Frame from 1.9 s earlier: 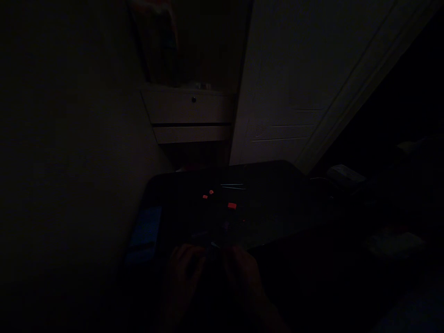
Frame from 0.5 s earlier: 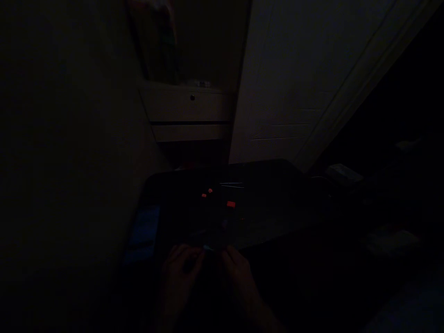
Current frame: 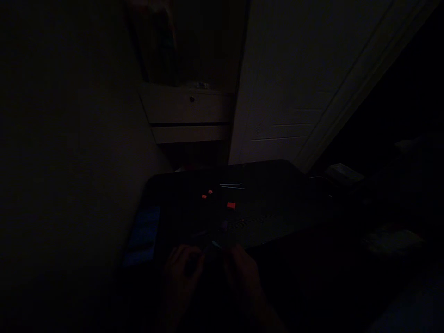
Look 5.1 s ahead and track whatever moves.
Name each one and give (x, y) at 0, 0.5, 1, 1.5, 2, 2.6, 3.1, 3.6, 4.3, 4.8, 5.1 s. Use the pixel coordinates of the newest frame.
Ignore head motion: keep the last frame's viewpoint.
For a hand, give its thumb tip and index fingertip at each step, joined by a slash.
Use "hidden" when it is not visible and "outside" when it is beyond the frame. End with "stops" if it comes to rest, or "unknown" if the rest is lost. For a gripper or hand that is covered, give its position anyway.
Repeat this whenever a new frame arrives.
small thin metal tool: (217, 245) (211, 252) (214, 249) (212, 251) (214, 247) (208, 253) (211, 251) (216, 247) (211, 251) (217, 246) (217, 251)
left hand: (200, 253)/(201, 254) (204, 253)/(206, 250) (205, 250)/(206, 253) (207, 249)/(207, 251) (204, 251)/(204, 250) (205, 251)/(203, 242) (206, 251)/(204, 244) (204, 250)/(205, 241) (205, 251)/(207, 253) stops
right hand: (230, 259)/(219, 255) (225, 267)/(214, 263) (228, 263)/(215, 260) (226, 264)/(215, 262) (228, 261)/(219, 256) (221, 264)/(210, 257) (223, 264)/(212, 261) (228, 258)/(219, 251) (225, 265)/(215, 262) (228, 259)/(220, 256) (226, 257)/(220, 260)

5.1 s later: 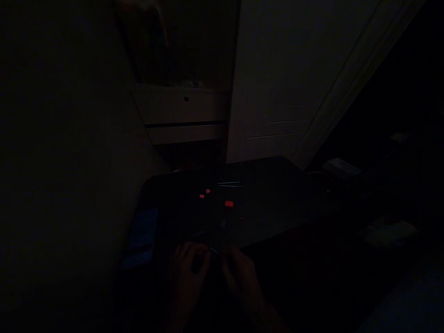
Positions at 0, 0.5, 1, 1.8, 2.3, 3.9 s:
small thin metal tool: (214, 251) (216, 251) (213, 254) (218, 248) (217, 244) (220, 272)
small black part: (212, 257) (212, 258) (212, 259) (210, 256) (210, 257) (210, 270)
left hand: (205, 252)/(206, 253) (206, 251)/(205, 253) (205, 252)/(209, 254) (197, 250)/(196, 250) (196, 264)/(195, 262) (201, 262)/(201, 271)
right hand: (224, 257)/(218, 260) (224, 255)/(219, 259) (220, 259)/(214, 261) (225, 253)/(219, 254) (222, 257)/(215, 250) (216, 286)/(213, 267)

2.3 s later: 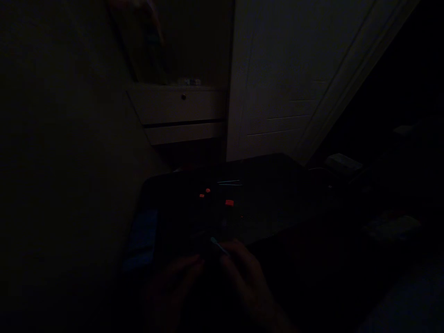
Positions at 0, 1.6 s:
small thin metal tool: (218, 244) (221, 273)
small black part: (211, 257) (211, 271)
left hand: (197, 265)/(196, 263) (202, 263)/(202, 272)
right hand: (223, 257)/(215, 250) (218, 287)/(214, 268)

